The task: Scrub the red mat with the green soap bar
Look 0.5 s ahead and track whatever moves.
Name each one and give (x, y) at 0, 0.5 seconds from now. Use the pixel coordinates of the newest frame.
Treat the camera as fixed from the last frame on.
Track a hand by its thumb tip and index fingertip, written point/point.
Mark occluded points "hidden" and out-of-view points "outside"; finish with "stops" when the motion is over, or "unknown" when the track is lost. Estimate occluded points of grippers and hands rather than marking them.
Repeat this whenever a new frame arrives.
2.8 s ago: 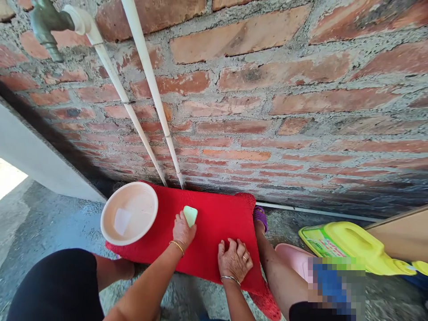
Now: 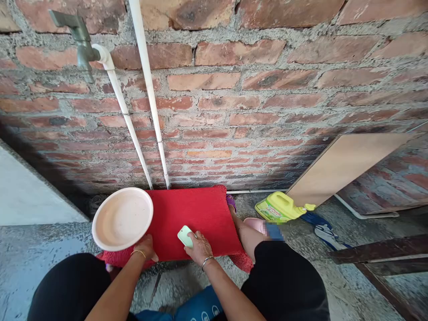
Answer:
green soap bar: (186, 236) (193, 226)
right hand: (187, 249)/(187, 235) (192, 234)/(195, 227)

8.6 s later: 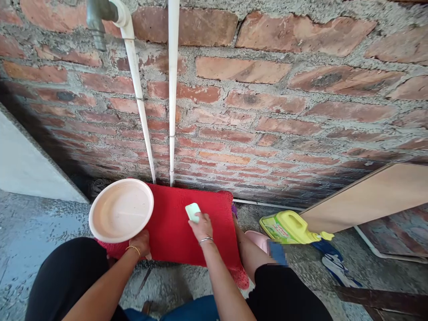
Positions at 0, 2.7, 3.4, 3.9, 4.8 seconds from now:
green soap bar: (193, 213) (221, 238) (208, 252) (212, 252) (233, 242)
right hand: (191, 221)/(193, 215) (211, 249)/(213, 240) (216, 268)/(214, 255) (221, 269)/(219, 258) (228, 248)/(233, 247)

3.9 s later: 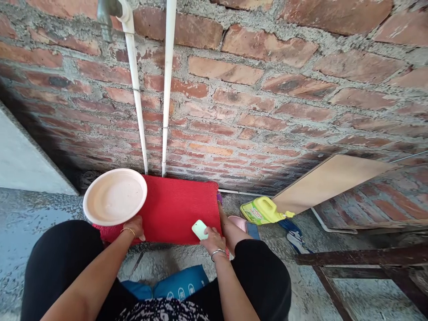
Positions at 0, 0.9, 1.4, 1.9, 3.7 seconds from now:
green soap bar: (200, 230) (217, 221) (215, 214) (214, 208) (155, 187)
right hand: (207, 242)/(205, 234) (213, 226)/(218, 225) unknown

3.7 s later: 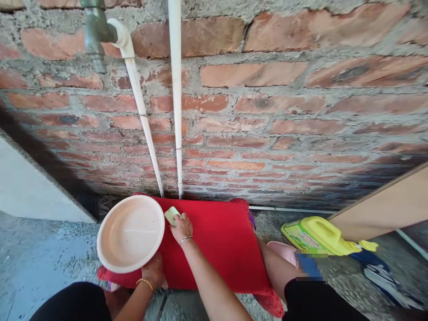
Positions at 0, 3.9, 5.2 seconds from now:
green soap bar: (173, 216) (267, 250) (203, 258)
right hand: (172, 225)/(173, 219) (263, 250)/(266, 249) (202, 276)/(205, 260)

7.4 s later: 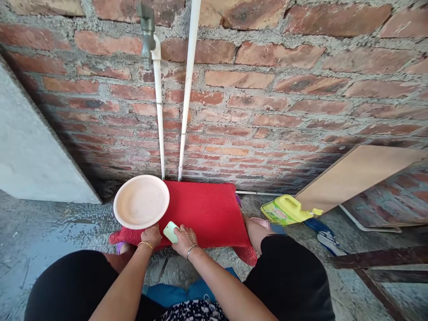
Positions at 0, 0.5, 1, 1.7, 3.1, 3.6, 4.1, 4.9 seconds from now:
green soap bar: (171, 233) (182, 223) (190, 220) (189, 221) (201, 234) (173, 214) (222, 220) (192, 228)
right hand: (175, 245)/(174, 233) (180, 232)/(184, 225) (186, 227)/(191, 222) (185, 230)/(190, 224) (199, 245)/(202, 239) (172, 224)/(176, 218) (198, 222)/(201, 221) (199, 229)/(198, 227)

